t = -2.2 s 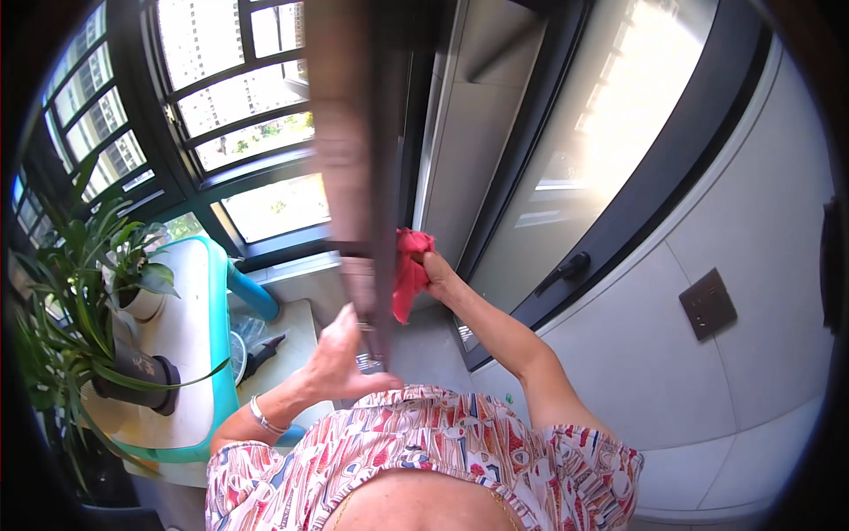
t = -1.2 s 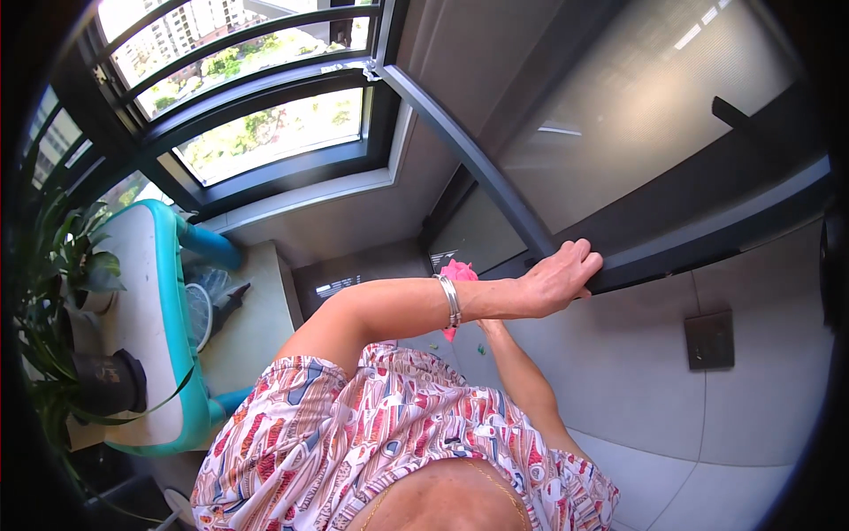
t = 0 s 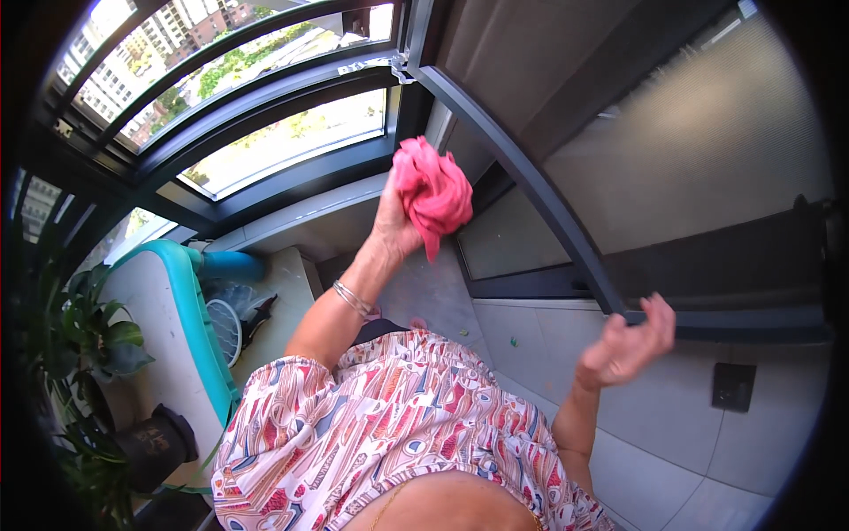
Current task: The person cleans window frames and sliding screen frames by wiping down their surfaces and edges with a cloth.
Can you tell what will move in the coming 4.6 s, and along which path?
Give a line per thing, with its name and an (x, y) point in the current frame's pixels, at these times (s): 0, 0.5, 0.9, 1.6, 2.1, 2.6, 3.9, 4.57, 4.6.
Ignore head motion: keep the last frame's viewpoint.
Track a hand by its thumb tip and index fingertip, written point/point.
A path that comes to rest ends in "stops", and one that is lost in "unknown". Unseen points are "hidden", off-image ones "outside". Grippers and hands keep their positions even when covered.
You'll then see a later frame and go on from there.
pink cleaning cloth: (432, 192) (409, 63) (416, 96) (403, 76) (415, 73) (549, 233) (604, 283) outside (433, 9)
dark-framed mesh window screen: (630, 153) (640, 162) (637, 169) (640, 169) (644, 175) (613, 162) (626, 149) (638, 149) (639, 145)
left hand: (396, 155)/(434, 152) (422, 69)/(387, 48) (421, 112)/(407, 87) (379, 58)/(371, 48) (453, 88)/(407, 62) (550, 261)/(545, 213) (606, 328)/(635, 301) (463, 6)/outside (479, 20)/outside
right hand: (615, 316)/(651, 299) (682, 333)/(707, 335) (678, 339)/(709, 336) (680, 332)/(709, 333) (680, 332)/(714, 333) (673, 333)/(706, 336) (668, 331)/(699, 333) (666, 334)/(701, 338) (667, 335)/(701, 340)

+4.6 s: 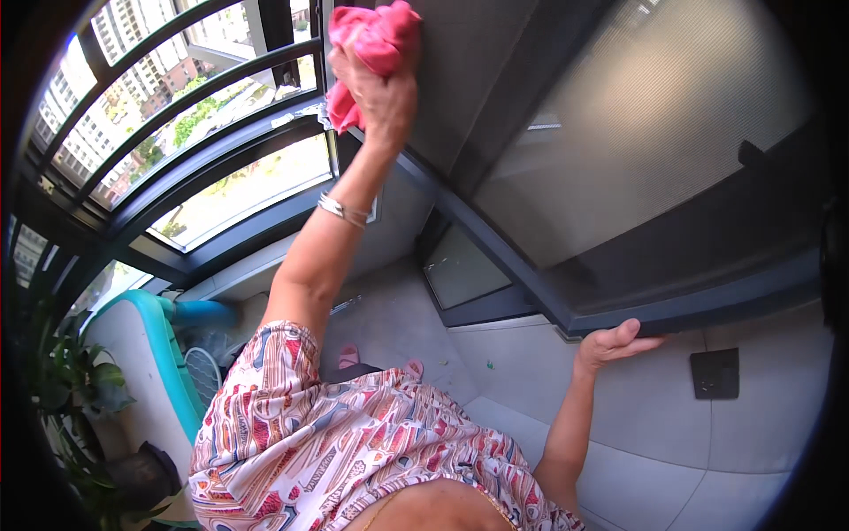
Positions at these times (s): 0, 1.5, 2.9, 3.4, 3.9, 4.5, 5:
pink cleaning cloth: (374, 45) outside (454, 95) (525, 139) outside (675, 305) hidden
dark-framed mesh window screen: (584, 146) (601, 125) (590, 116) (596, 109) (610, 84) (601, 78) (623, 83)
left hand: (416, 51)/(370, 29) outside (475, 117)/(441, 71) (526, 161)/(524, 121) outside (659, 317)/(690, 316) unknown
right hand: (637, 324)/(675, 323) (630, 312)/(667, 315) (633, 317)/(669, 316) (632, 320)/(668, 319) (627, 317)/(667, 319) (614, 309)/(642, 301) (617, 312)/(656, 313)

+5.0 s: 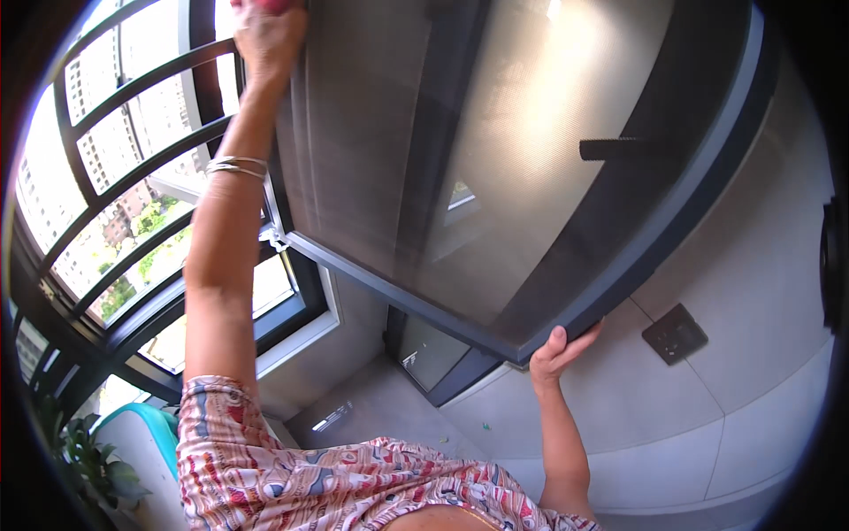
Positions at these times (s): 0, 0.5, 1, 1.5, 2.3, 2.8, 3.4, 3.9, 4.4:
pink cleaning cloth: (269, 7) (606, 263) (321, 52) outside (662, 184) (655, 222) (643, 266) (573, 318) (632, 252)
dark-framed mesh window screen: (497, 139) (494, 128) (492, 129) (495, 117) (494, 97) (480, 161) (472, 207) (481, 158) (519, 122)
left hand: outside (602, 280)/(631, 266) (333, 77)/(311, 36) (351, 5)/outside (648, 212)/(687, 185) unknown
right hand: (558, 329)/(600, 315) (561, 329)/(600, 314) (559, 328)/(599, 314) (560, 329)/(601, 314) (557, 328)/(595, 312) (551, 329)/(596, 316) (578, 341)/(604, 308) (585, 325)/(570, 294) (566, 332)/(588, 307)

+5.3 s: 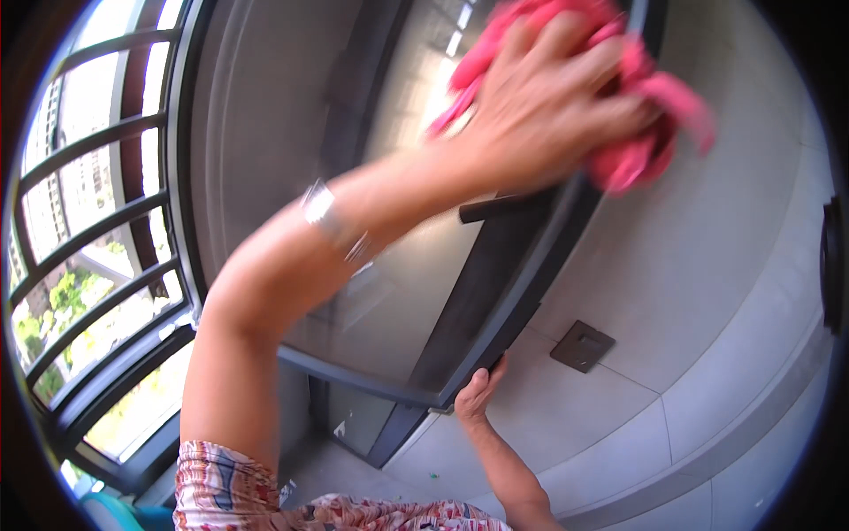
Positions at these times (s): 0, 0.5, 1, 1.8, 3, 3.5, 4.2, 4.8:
pink cleaning cloth: (597, 93) hidden hidden (196, 230) hidden (210, 301) (219, 300) (295, 351)
dark-framed mesh window screen: (385, 186) (394, 255) (384, 279) (379, 258) (378, 270) (381, 272) (384, 272) (385, 283)
right hand: (481, 371)/(501, 346) (504, 373)/(524, 354) (508, 376)/(527, 353) (504, 364)/(519, 344) (509, 369)/(526, 349) (507, 366)/(519, 347) (505, 362)/(521, 343) (505, 361)/(523, 337)

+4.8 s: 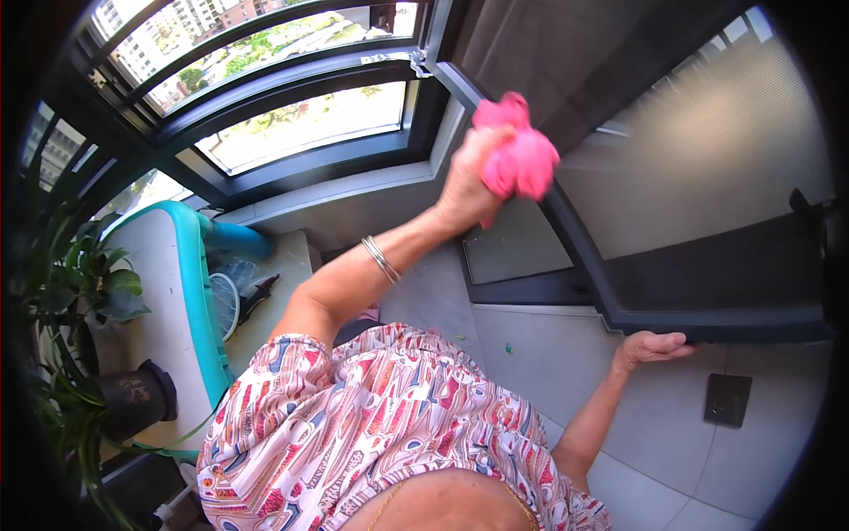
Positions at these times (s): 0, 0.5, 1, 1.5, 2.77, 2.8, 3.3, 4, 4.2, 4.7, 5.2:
pink cleaning cloth: (516, 153) (463, 76) (431, 63) (511, 164) (587, 300) (594, 309) (600, 299) (600, 317) (635, 324) (618, 315) (634, 316)
dark-framed mesh window screen: (643, 159) (646, 168) (641, 176) (604, 190) (677, 188) (685, 196) (676, 145) (607, 154) (611, 153) (605, 147) (629, 128)
left hand: (511, 169)/(505, 127) (470, 104)/(465, 76) (432, 82)/(437, 58) (501, 173)/(512, 139) (601, 305)/(601, 295) (606, 314)/(605, 304) (596, 322)/(616, 293) (592, 331)/(619, 305) (613, 346)/(649, 318) (605, 331)/(636, 303) (623, 332)/(652, 309)
right hand: (680, 336)/(704, 331) (679, 337)/(704, 331) (674, 339)/(700, 334) (671, 323)/(701, 316) (654, 255)/(681, 246) (655, 260)/(684, 249) (657, 278)/(682, 274) (675, 316)/(693, 300) (673, 323)/(685, 298) (661, 310)/(673, 291) (643, 307)/(648, 283)

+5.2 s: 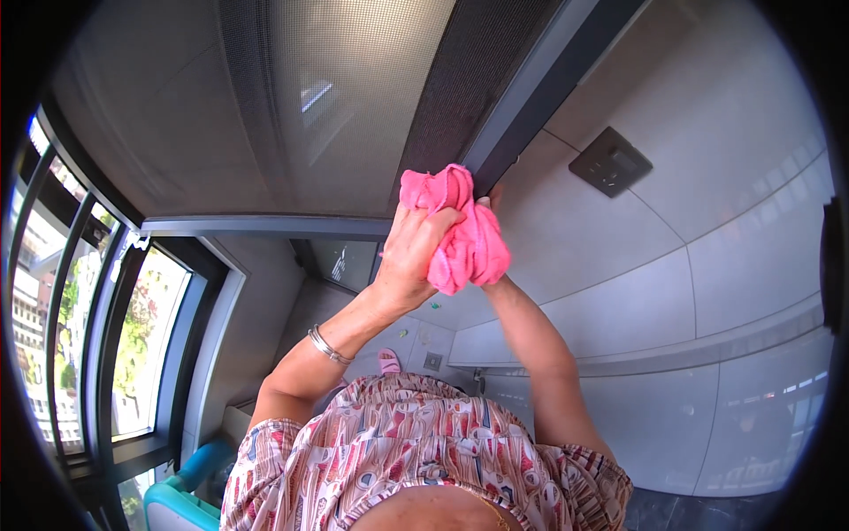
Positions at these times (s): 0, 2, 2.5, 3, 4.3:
pink cleaning cloth: (458, 228) hidden hidden hidden (423, 241)
dark-framed mesh window screen: (312, 100) (317, 81) (363, 86) (409, 94) (300, 131)
right hand: (469, 200)/(455, 177) (411, 175)/(411, 167) (436, 160)/(421, 156) (411, 156)/(417, 156) (457, 229)/(455, 206)

